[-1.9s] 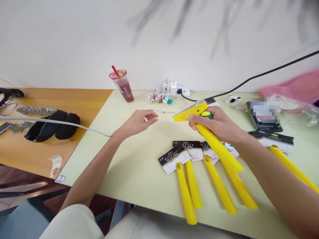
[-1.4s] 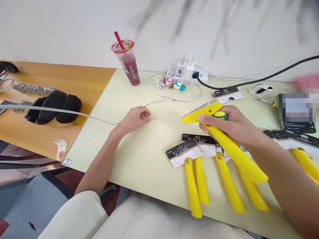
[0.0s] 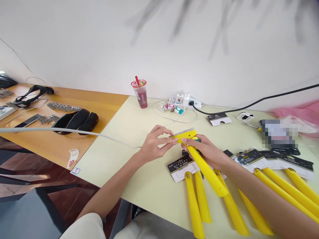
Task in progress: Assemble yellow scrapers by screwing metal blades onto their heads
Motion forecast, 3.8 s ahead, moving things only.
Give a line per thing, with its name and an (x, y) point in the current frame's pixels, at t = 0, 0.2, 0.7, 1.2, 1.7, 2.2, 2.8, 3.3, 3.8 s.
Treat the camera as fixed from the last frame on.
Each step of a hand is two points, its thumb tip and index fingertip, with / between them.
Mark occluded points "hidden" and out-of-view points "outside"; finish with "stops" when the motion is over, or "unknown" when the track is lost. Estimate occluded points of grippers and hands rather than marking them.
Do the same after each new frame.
yellow scraper with bare metal blade: (198, 159) (198, 158) (197, 158) (199, 154) (194, 160) (195, 169) (194, 177) (198, 181) (203, 183)
green and yellow screwdriver: (196, 140) (196, 139) (196, 140) (202, 138) (196, 143) (192, 149) (186, 155) (186, 158) (187, 160)
left hand: (176, 143)/(179, 142) (175, 143)/(179, 142) (174, 143)/(179, 139) (162, 132)/(161, 130) (157, 134)/(157, 135) (173, 139)/(170, 140) (182, 151)/(177, 147) (181, 156)/(180, 147) (180, 160)/(183, 151)
right hand: (180, 140)/(185, 149) (181, 139)/(185, 147) (182, 138)/(185, 148) (186, 132)/(189, 142) (181, 138)/(184, 149) (175, 151)/(181, 160) (170, 160)/(178, 166) (172, 165)/(181, 173) (174, 169)/(185, 177)

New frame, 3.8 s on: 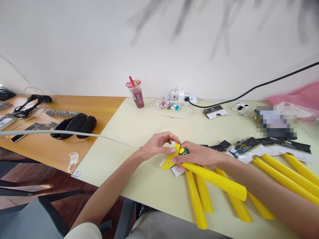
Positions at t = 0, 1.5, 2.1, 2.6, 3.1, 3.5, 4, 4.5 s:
yellow scraper with bare metal blade: (200, 172) (201, 174) (202, 173) (201, 173) (202, 173) (200, 149) (226, 117) (234, 93)
green and yellow screwdriver: (184, 152) (182, 155) (184, 153) (183, 153) (184, 152) (197, 129) (243, 107) (238, 109)
left hand: (177, 152)/(179, 144) (178, 155)/(178, 149) (176, 156)/(175, 154) (176, 157)/(176, 154) (177, 153)/(176, 147) (165, 122)/(167, 123) (235, 117)/(241, 89) (259, 91)/(252, 73)
right hand: (172, 162)/(183, 169) (171, 167)/(182, 173) (172, 164)/(184, 171) (171, 164)/(184, 171) (171, 161)/(183, 171) (180, 132)/(186, 142) (229, 93)/(224, 109) (222, 105)/(217, 88)

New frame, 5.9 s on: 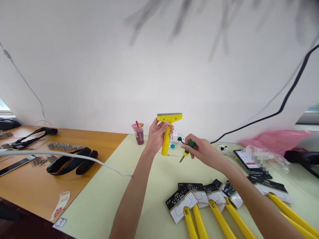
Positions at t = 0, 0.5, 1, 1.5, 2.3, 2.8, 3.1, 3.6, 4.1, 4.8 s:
yellow scraper with bare metal blade: (167, 131) (154, 126) (160, 130) (165, 135) (172, 153) (182, 163) stops
green and yellow screwdriver: (188, 148) (177, 148) (177, 149) (178, 149) (202, 143) (206, 142) (202, 143) stops
left hand: (171, 121)/(167, 119) (155, 115)/(150, 117) (164, 119)/(159, 119) (171, 124)/(165, 124) (184, 146)/(178, 143) (196, 162)/(188, 157) stops
right hand: (181, 144)/(188, 146) (175, 147)/(176, 149) (175, 148)/(176, 149) (175, 149)/(177, 150) (197, 141)/(201, 142) (201, 140)/(204, 141) (197, 141)/(201, 143) stops

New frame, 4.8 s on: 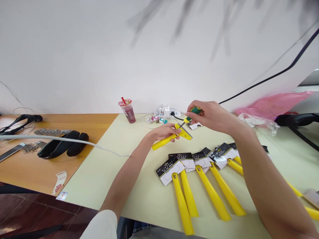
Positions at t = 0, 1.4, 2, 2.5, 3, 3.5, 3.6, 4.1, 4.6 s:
yellow scraper with bare metal blade: (171, 137) (171, 137) (171, 137) (169, 141) (163, 150) stops
green and yellow screwdriver: (191, 116) (190, 116) (187, 117) (179, 119) (166, 128) stops
left hand: (184, 134)/(178, 131) (185, 134)/(178, 131) (185, 134)/(179, 132) (180, 131)/(173, 130) (170, 138)/(163, 138) (169, 140)/(164, 140) stops
right hand: (186, 114)/(190, 116) (184, 115)/(188, 117) (183, 117)/(186, 118) (179, 120)/(176, 119) (167, 130)/(160, 127) (166, 130)/(159, 124) (166, 130)/(159, 124) (168, 131)/(160, 124) (163, 132)/(158, 126)

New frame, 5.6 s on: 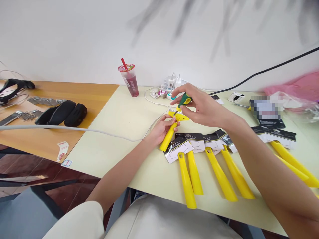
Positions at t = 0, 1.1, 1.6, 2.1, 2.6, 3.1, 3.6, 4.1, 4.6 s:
right hand: (179, 109)/(171, 98) (177, 106)/(171, 99) (181, 107)/(174, 99) (184, 110)/(175, 101) (180, 103)/(180, 100) (176, 105)/(176, 98) (179, 103)/(176, 96) (178, 103)/(177, 98) (179, 104)/(178, 98)

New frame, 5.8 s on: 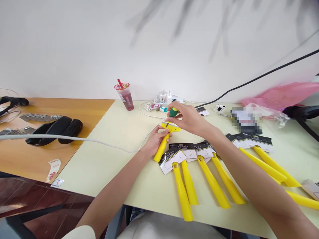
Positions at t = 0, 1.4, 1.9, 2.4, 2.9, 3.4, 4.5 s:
yellow scraper with bare metal blade: (164, 140) (176, 86) (173, 85) (174, 86) (173, 116) (170, 129) (171, 129)
green and yellow screwdriver: (172, 114) (254, 117) (256, 117) (257, 117) (235, 108) (174, 95) (181, 98)
left hand: (172, 129)/(163, 129) (174, 75)/(171, 76) (171, 75)/(167, 75) (174, 74)/(169, 76) (177, 104)/(172, 107) (175, 119)/(171, 121) (177, 119)/(172, 122)
right hand: (166, 119)/(168, 113) (247, 115)/(242, 111) unknown

